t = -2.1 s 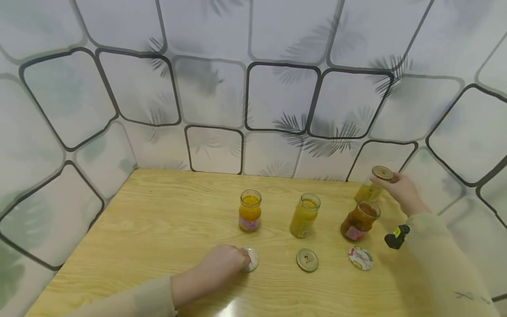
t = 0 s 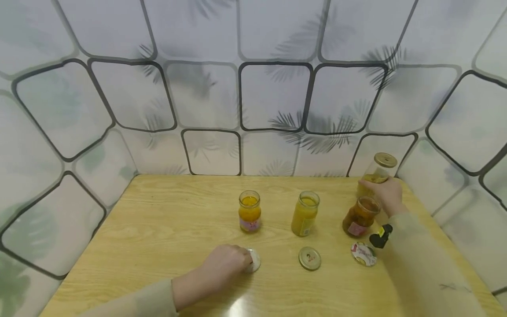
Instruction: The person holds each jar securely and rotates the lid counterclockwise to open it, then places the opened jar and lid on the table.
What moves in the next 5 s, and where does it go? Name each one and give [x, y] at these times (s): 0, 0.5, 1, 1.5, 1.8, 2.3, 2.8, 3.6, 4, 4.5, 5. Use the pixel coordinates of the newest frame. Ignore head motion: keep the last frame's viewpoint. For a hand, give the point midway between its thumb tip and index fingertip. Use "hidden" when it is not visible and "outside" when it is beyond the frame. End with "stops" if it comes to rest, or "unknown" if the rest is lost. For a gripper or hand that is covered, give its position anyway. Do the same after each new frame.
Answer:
clear glass jar of yellow fruit: [375, 176] [374, 159] [358, 155] [335, 160] [322, 165] [307, 172] [298, 182] [284, 197] [275, 205] [266, 213] [266, 213]
gold metal jar lid: [386, 160] [385, 138] [368, 131] [342, 136] [329, 141] [313, 149] [302, 160] [287, 174] [276, 185] [269, 193] [268, 192]
left hand: [245, 266] [246, 265] [246, 264] [247, 265] [249, 264] [249, 264] [252, 254] [268, 178] [276, 181] [281, 191] [277, 193]
right hand: [366, 179] [366, 161] [347, 159] [324, 167] [310, 172] [297, 183] [288, 192] [274, 208] [265, 216] [257, 221] [257, 222]

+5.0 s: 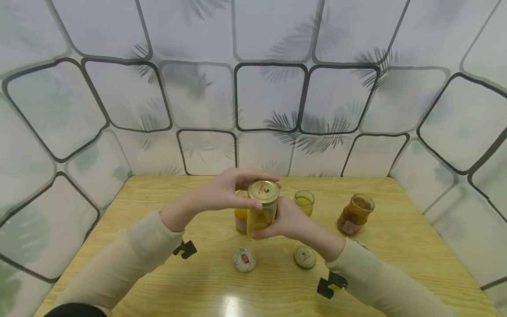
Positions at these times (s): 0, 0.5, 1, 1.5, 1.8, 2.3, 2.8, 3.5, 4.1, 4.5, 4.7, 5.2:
clear glass jar of yellow fruit: [261, 212] [259, 209] [259, 209] [259, 208] [259, 205] [250, 202] [244, 189] [225, 175] [212, 184] [207, 190] [203, 195] [202, 208]
gold metal jar lid: [264, 191] [260, 189] [260, 188] [248, 182] [236, 181] [217, 190] [208, 197] [196, 214] [190, 233] [190, 250] [190, 253] [189, 257]
left hand: [273, 192] [269, 192] [268, 190] [256, 182] [243, 181] [226, 189] [216, 195] [205, 212] [196, 238] [193, 251] [191, 256] [193, 261]
right hand: [252, 222] [251, 221] [251, 222] [251, 219] [249, 217] [241, 218] [233, 205] [215, 194] [203, 202] [199, 206] [195, 210] [197, 222]

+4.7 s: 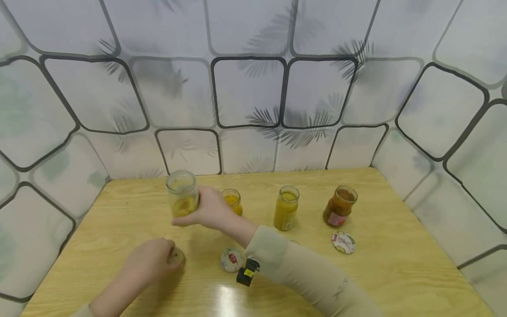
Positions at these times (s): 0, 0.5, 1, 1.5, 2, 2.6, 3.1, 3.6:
clear glass jar of yellow fruit: [184, 197] [185, 211] [185, 217] [182, 216] [178, 214] [173, 217] stops
gold metal jar lid: [174, 258] [174, 262] [174, 263] [174, 264] [174, 264] [172, 267] [172, 273] [171, 278]
left hand: [175, 261] [177, 266] [177, 271] [177, 273] [174, 269] [171, 271] [171, 275] [170, 278]
right hand: [175, 213] [180, 225] [182, 231] [183, 227] [180, 225] [177, 225] stops

